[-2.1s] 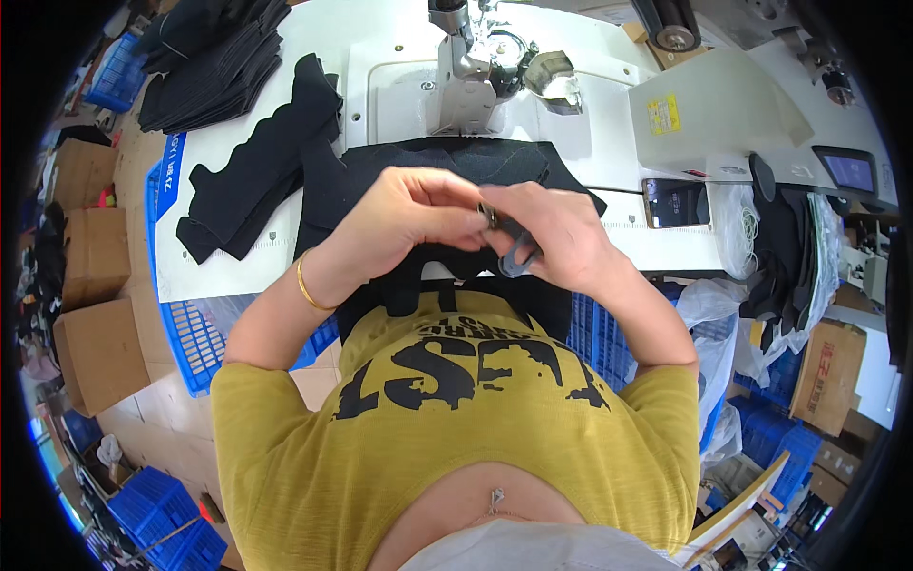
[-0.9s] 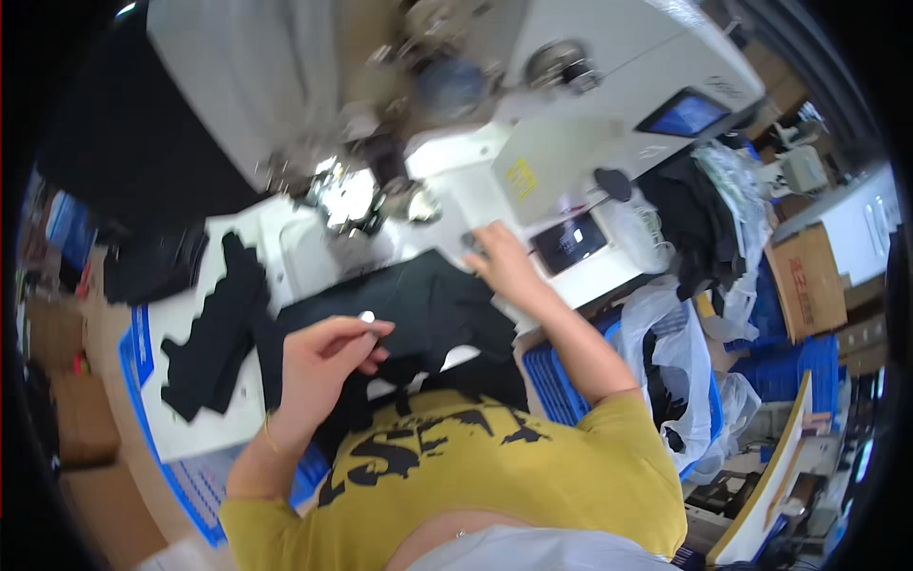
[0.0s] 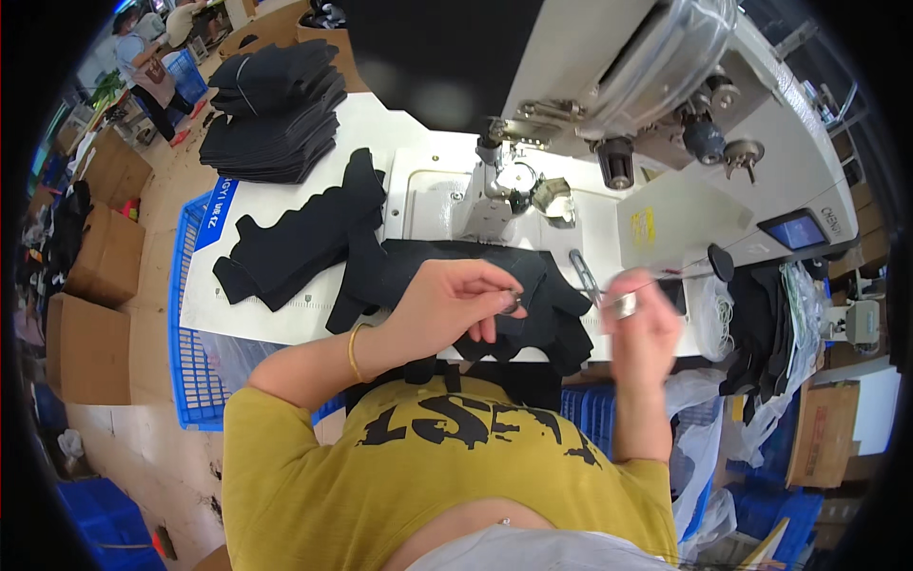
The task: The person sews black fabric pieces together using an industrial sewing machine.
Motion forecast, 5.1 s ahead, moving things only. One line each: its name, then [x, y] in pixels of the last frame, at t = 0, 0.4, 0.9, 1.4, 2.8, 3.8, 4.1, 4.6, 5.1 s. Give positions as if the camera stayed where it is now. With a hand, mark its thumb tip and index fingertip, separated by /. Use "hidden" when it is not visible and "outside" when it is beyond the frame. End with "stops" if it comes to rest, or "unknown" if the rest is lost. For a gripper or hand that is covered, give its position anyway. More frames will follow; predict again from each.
thread snips: [583, 274] hidden hidden hidden [576, 317] [606, 271] stops
metal bobbin case: [511, 301] [541, 312] [539, 292] [544, 318] hidden hidden hidden hidden hidden
bobbin wound with thread: [623, 304] [541, 311] [525, 291] [526, 319] hidden hidden hidden hidden hidden
left hand: [505, 299]/[516, 292] [529, 298]/[551, 292] [530, 296]/[534, 276] [539, 321]/[547, 312] [479, 319]/[497, 309] [498, 344]/[522, 348] [486, 336]/[516, 333] [455, 321]/[488, 308] [418, 233]/[422, 222]
right hand: [623, 308]/[605, 289] [540, 319]/[537, 294] [601, 257]/[581, 281] [615, 257]/[592, 268] [586, 307]/[569, 304] [526, 338]/[514, 333] [512, 331]/[504, 325] [518, 173]/[528, 159] [516, 197]/[521, 172]

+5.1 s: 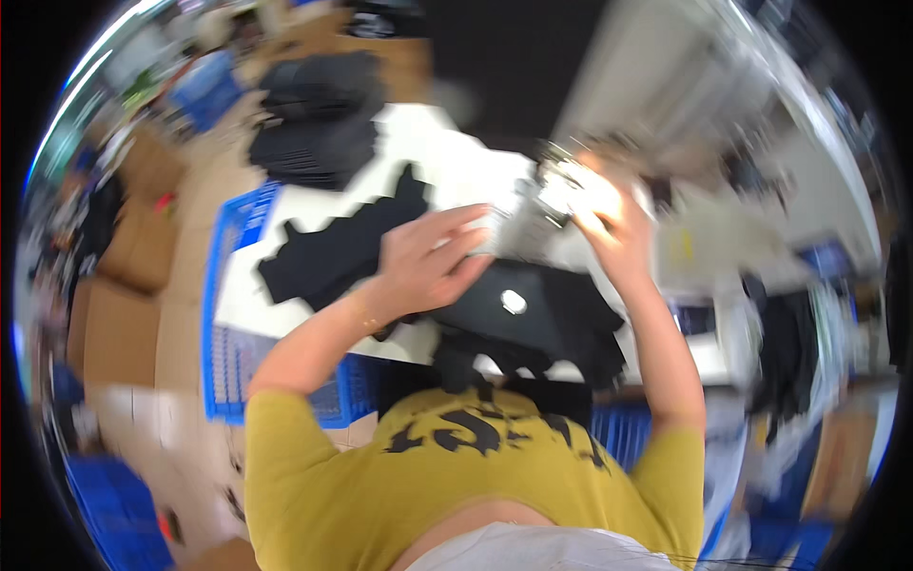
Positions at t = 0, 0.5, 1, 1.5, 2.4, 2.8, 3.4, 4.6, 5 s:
empty silver bobbin: [514, 301] [514, 301] [514, 301] [514, 301] [675, 239] [761, 203] [769, 205] [788, 216] [788, 216]
left hand: [475, 249]/[481, 239] [571, 163]/[574, 170] [571, 194]/[561, 198] [556, 152]/[570, 146] [594, 299]/[602, 282] [753, 212]/[743, 233] [751, 222]/[740, 230] [691, 265]/[692, 255] [680, 250]/[676, 241]
right hand: [568, 221]/[573, 196] [610, 173]/[612, 174] [638, 200]/[622, 197] [561, 215]/[568, 196] [563, 327]/[564, 311] [766, 232]/[789, 221] [771, 213]/[797, 203] [728, 250]/[744, 243] [740, 221]/[746, 223]

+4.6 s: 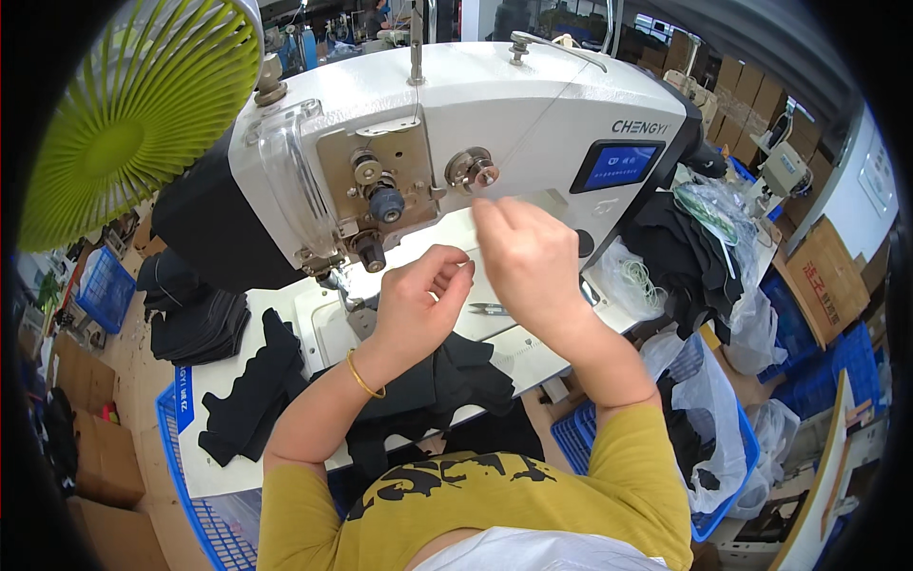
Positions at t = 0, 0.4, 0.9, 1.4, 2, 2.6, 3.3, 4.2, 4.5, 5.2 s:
thread snips: [489, 308] [489, 308] [489, 308] [489, 308] [489, 308] [531, 241] [481, 298] [477, 318] [476, 327] [476, 327]
black fabric piece: [411, 383] [411, 383] [411, 383] [411, 383] [411, 383] [411, 383] [411, 383] [363, 376] [356, 393] [341, 377]
left hand: [469, 271]/[466, 263] [457, 265]/[452, 260] [481, 206]/[494, 207] [503, 193]/[508, 202] [464, 283]/[467, 285] [453, 304]/[455, 312] [129, 496]/[123, 499] [86, 430]/[74, 426] [352, 371]/[346, 343] [342, 320]/[340, 316]
right hand: [486, 237]/[488, 223] [474, 209]/[471, 208] [483, 174]/[485, 154] [526, 185]/[527, 182] [515, 298]/[518, 289] [525, 241]/[513, 229] [475, 305]/[489, 293] [446, 296]/[457, 282] [356, 355]/[359, 333] [420, 280]/[417, 266]

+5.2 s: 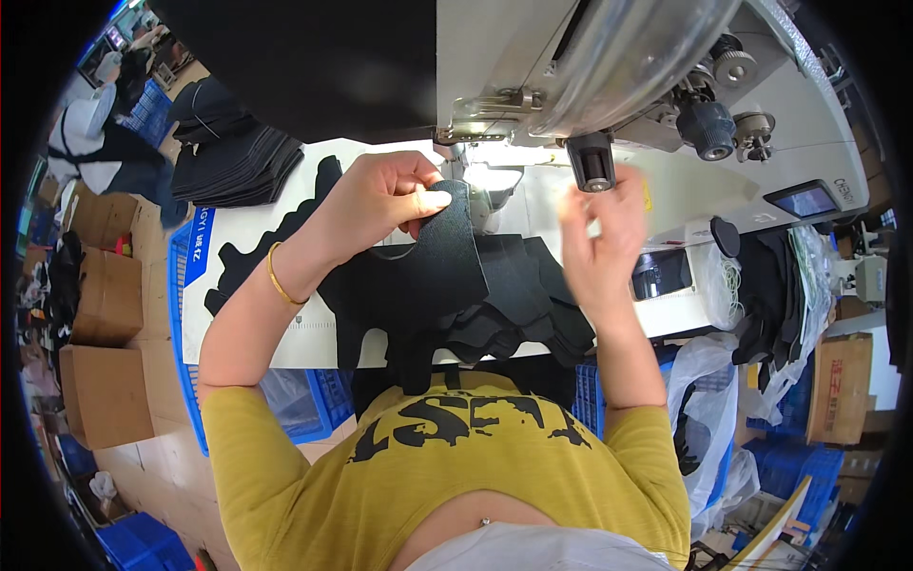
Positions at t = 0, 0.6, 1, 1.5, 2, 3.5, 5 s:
black fabric piece: [417, 278] [431, 261] [456, 242] [447, 190] [348, 177] [273, 250] [273, 250]
black fabric piece: [511, 278] [511, 278] [511, 278] [511, 278] [511, 278] [435, 222] [380, 157]
left hand: [442, 204]/[438, 197] [451, 166]/[450, 169] [431, 238]/[424, 199] [430, 240]/[459, 220] [427, 186]/[445, 164] [443, 169]/[448, 158] [385, 172]/[380, 146]
right hand: [567, 195]/[573, 177] [485, 220]/[481, 242] [487, 260]/[476, 272] [482, 216]/[478, 239] [477, 217]/[464, 233] [472, 210]/[473, 232] [465, 236]/[458, 234]

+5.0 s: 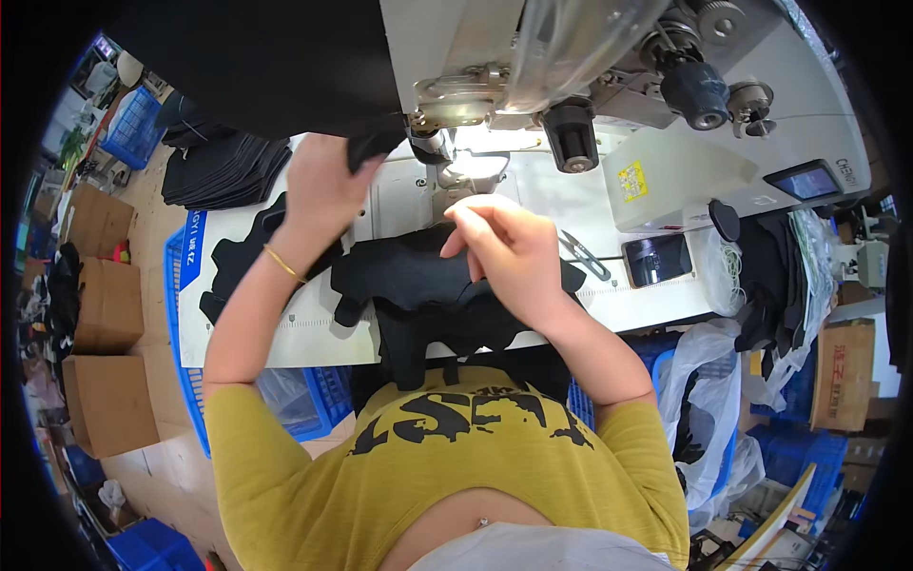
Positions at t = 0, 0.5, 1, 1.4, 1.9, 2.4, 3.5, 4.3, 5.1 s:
black fabric piece: [364, 150] [419, 258] [411, 248] [439, 223] [404, 167] [354, 177] [270, 239] stops
black fabric piece: [417, 268] [417, 268] [417, 268] [417, 268] [417, 268] [417, 268] [425, 274] [411, 201] [361, 158]
left hand: [370, 166]/[364, 139] [404, 193]/[401, 195] [438, 161]/[435, 158] [414, 260]/[424, 231] [400, 217]/[437, 193] [394, 170]/[430, 151] [305, 174]/[303, 146] [418, 156]/[422, 142] [414, 193]/[437, 176]
right hand: [451, 226]/[444, 225] [442, 271]/[439, 262] [445, 224]/[429, 219] [471, 252]/[463, 266] [459, 192]/[448, 216] [458, 204]/[448, 218] [506, 271]/[498, 247] [454, 196]/[443, 214] [451, 196]/[438, 223]

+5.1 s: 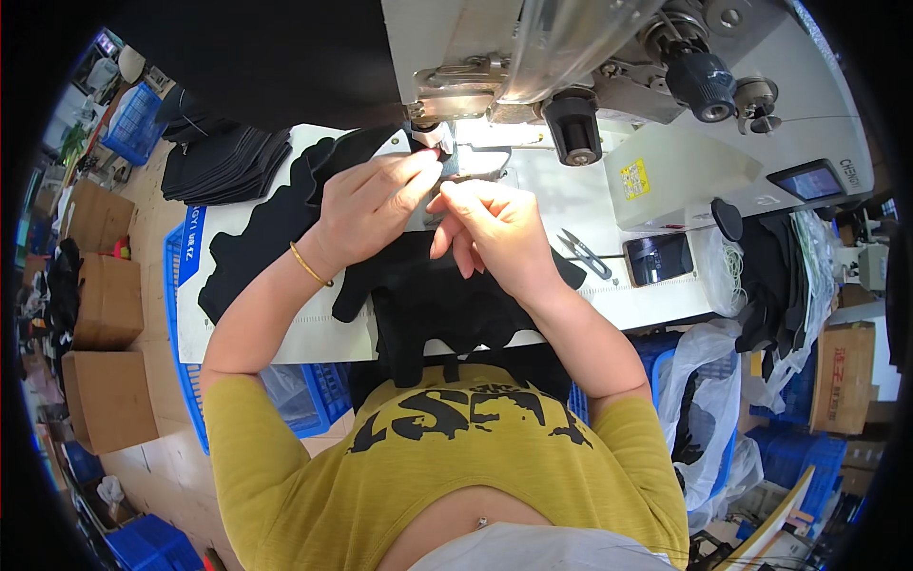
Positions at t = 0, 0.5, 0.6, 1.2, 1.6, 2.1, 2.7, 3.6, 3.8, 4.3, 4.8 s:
black fabric piece: [357, 154] [331, 152] [353, 147] [388, 221] [419, 237] [426, 222] [433, 212] [327, 165] [315, 164] [342, 198] [270, 240]
black fabric piece: [425, 271] [425, 271] [425, 271] [425, 271] [425, 271] [425, 271] [425, 271] [425, 271] [425, 271] [425, 271] [451, 300]
left hand: [411, 189]/[433, 171] [400, 147]/[404, 123] [339, 149]/[333, 128] [378, 220]/[373, 165] [416, 180]/[421, 184] [427, 154]/[434, 144] [437, 261]/[436, 242] [408, 166]/[428, 148] [411, 158]/[421, 145] [339, 125]/[342, 121] [464, 277]/[470, 240]
right hand: [448, 192]/[435, 220] [445, 206]/[429, 224] [441, 226]/[433, 231] [404, 316]/[400, 287] [433, 218]/[441, 241] [450, 198]/[448, 214] [470, 241]/[461, 257] [453, 200]/[441, 222] [457, 216]/[453, 227] [500, 266]/[522, 245] [494, 260]/[497, 244]

